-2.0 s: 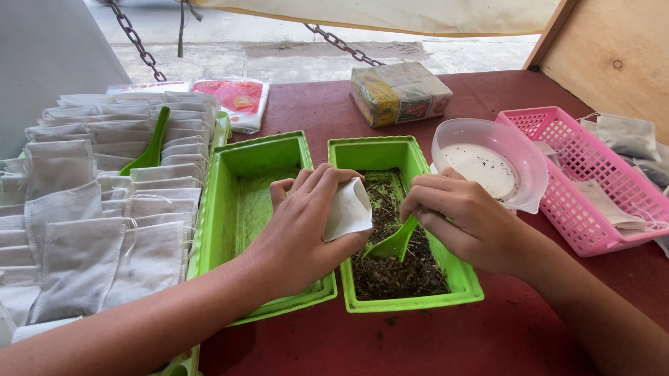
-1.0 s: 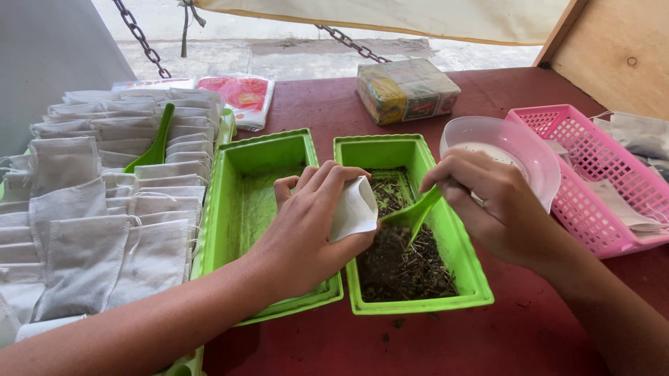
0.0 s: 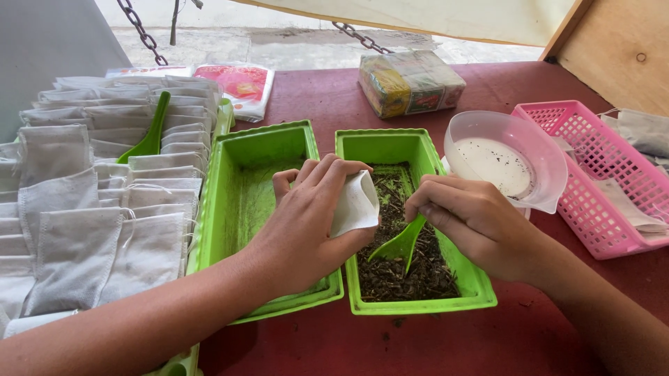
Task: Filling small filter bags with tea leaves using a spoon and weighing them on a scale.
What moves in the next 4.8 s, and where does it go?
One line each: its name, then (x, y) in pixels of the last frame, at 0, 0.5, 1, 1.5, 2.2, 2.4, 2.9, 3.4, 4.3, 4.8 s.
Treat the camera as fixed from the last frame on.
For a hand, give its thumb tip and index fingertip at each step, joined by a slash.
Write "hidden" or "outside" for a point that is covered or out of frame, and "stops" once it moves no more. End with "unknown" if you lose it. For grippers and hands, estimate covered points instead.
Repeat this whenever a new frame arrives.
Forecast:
green plastic spoon: (403, 241) (402, 247) (444, 193) (404, 194) (397, 177) (436, 128) (422, 198) (415, 245) (400, 238) (402, 250)
white filter bag: (354, 205) (355, 205) (354, 207) (355, 215) (348, 203) (344, 187) (346, 189) (349, 188) (326, 183) (397, 214)
left hand: (371, 231)/(369, 178) (372, 231)/(369, 177) (372, 231)/(368, 181) (381, 241)/(367, 201) (372, 219)/(385, 166) (361, 194)/(379, 162) (358, 196)/(361, 171) (364, 200)/(366, 167) (331, 179)/(370, 178) (384, 208)/(417, 191)
right hand: (423, 207)/(412, 221) (422, 211)/(409, 220) (489, 153)/(467, 165) (428, 184)/(421, 159) (434, 205)/(456, 207) (479, 157)/(496, 174) (459, 173)/(436, 176) (425, 221)/(424, 220) (412, 223)/(414, 220) (397, 251)/(400, 227)

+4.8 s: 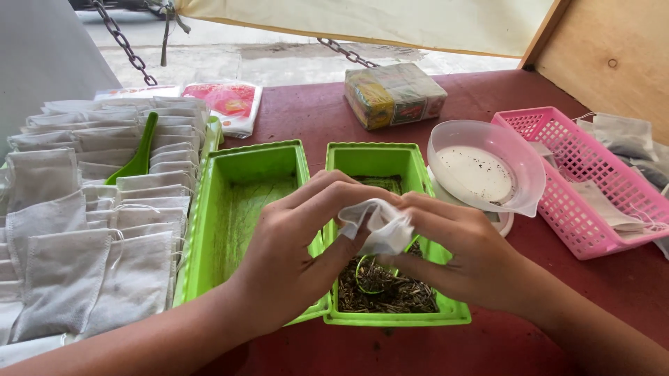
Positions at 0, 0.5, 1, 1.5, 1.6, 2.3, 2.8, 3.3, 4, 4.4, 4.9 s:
white filter bag: (378, 227) (403, 179) (392, 185) (387, 192) (384, 192) (385, 196) (394, 227) (445, 166) (489, 154) (483, 152) (478, 156)
left hand: (364, 222)/(393, 205) (373, 223)/(370, 217) (377, 232)/(356, 227) (380, 235)/(369, 227) (378, 232)/(373, 218) (370, 223)/(364, 223) (382, 240)/(380, 223) (424, 192)/(422, 186) (476, 167)/(459, 155) (473, 109)/(443, 109) (452, 116)/(424, 123)
right hand: (381, 263)/(384, 238) (404, 226)/(399, 181) (396, 225)/(383, 197) (399, 220)/(392, 218) (398, 224)/(391, 217) (402, 226)/(393, 209) (390, 239)/(400, 227) (435, 202)/(444, 192) (502, 174)/(512, 163) (523, 141)/(542, 106) (500, 167)/(486, 161)

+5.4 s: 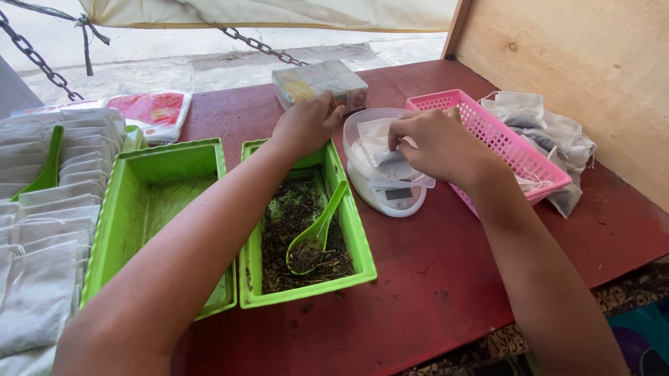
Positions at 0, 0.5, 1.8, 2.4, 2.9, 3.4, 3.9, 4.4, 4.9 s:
white filter bag: (379, 143) (379, 144) (386, 151) (382, 147) (380, 148) (381, 148) (382, 147) (378, 128) (259, 153)
green tray of tea leaves: (301, 219) (304, 218) (301, 212) stops
left hand: (343, 107)/(332, 112) (337, 107)/(329, 113) (278, 190)/(231, 179) (265, 184)/(234, 165) (262, 173)/(240, 164) (267, 183)/(244, 163) (264, 177)/(242, 156) (284, 147)/(250, 121) (282, 155)/(255, 165)
right hand: (400, 146)/(390, 147) (391, 134)/(382, 132) (395, 118)/(393, 118) (399, 143)/(400, 138) (400, 143)/(398, 145) (397, 138)/(397, 140) (406, 140)/(403, 141) (402, 122)/(393, 112) (296, 133)/(299, 134)

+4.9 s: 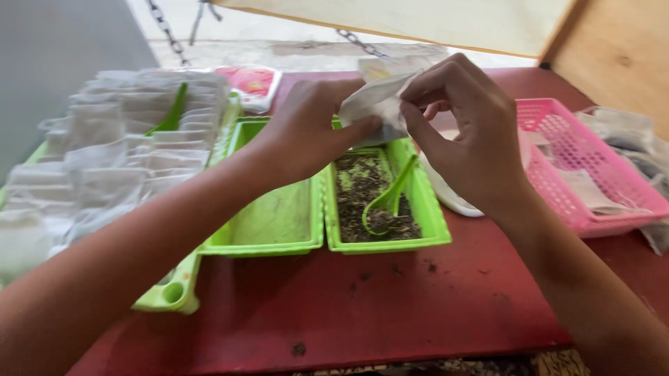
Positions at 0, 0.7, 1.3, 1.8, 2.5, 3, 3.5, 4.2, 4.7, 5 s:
white filter bag: (376, 109) (123, 164) (147, 160) (165, 164) (176, 150) stops
white filter bag: hidden hidden hidden hidden hidden hidden (544, 148) (552, 85) (363, 129) (375, 167)
left hand: (380, 122)/(355, 127) (122, 163)/(119, 151) (146, 163)/(144, 130) (163, 182)/(170, 175) (365, 99)/(379, 90) (559, 127)/(537, 137) (538, 133)/(531, 134) (566, 67)/(572, 52) (353, 113)/(349, 98) (368, 158)/(370, 153)
right hand: (401, 102)/(406, 102) (165, 161)/(147, 165) (172, 165)/(165, 172) (256, 117)/(258, 110) (597, 140)/(585, 127) (565, 150)/(545, 155) (557, 152)/(547, 155) (613, 76)/(631, 57) (454, 127)/(459, 118) (418, 173)/(398, 155)

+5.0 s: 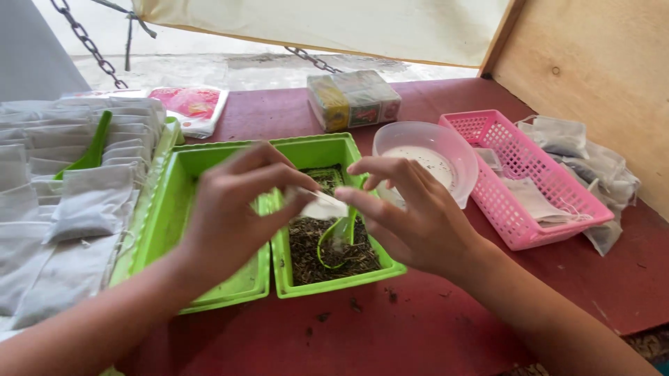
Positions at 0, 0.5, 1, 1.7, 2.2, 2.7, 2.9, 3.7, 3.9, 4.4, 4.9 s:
green plastic spoon: (340, 234) (340, 234) (340, 234) (340, 234) (340, 234) (351, 221) (345, 223) (334, 232) (337, 238) (338, 239) (386, 186)
white filter bag: (322, 206) (317, 214) (321, 193) (335, 195) (324, 187) (318, 179) (317, 180) (319, 181) (319, 182) (315, 176) (313, 174)
left hand: (314, 196)/(315, 192) (320, 207)/(328, 183) (342, 246)/(334, 147) (339, 219)/(357, 145) (328, 209)/(341, 144) (322, 202)/(330, 148) (321, 202)/(330, 150) (320, 202)/(329, 153) (320, 204)/(329, 154) (318, 196)/(326, 151) (316, 197)/(321, 149)
right hand: (370, 206)/(344, 194) (357, 213)/(334, 208) (359, 206)/(348, 199) (355, 203)/(356, 210) (361, 204)/(361, 199) (363, 213)/(363, 215) (362, 212)/(357, 211) (357, 213)/(345, 224) (354, 217)/(347, 226) (355, 224)/(342, 221) (414, 159)/(403, 167)

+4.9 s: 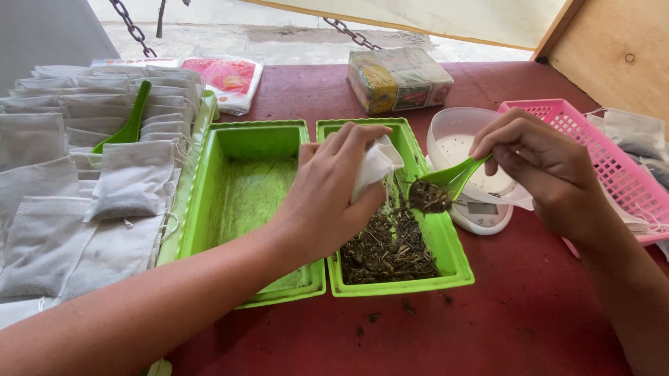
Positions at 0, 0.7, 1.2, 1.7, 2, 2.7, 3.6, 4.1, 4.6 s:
green plastic spoon: (451, 181) (442, 178) (413, 184) (410, 181) (445, 139) (405, 228) (391, 230) stops
white filter bag: (377, 164) (389, 196) (380, 189) (379, 197) (369, 188) (385, 172) (425, 156) (436, 155) (439, 151)
left hand: (379, 190)/(388, 136) (406, 221)/(406, 172) (403, 211)/(408, 162) (406, 219)/(404, 176) (399, 194)/(387, 169) (379, 198)/(416, 134) (416, 198)/(403, 176) (415, 199)/(382, 201) (415, 197)/(388, 196)
right hand: (493, 153)/(479, 160) (487, 156)/(471, 157) (450, 205)/(440, 196) (449, 209)/(453, 201) (496, 155)/(515, 170) (430, 210)/(429, 207) (441, 188)/(451, 183) (436, 193)/(442, 162) (437, 195)/(439, 182)

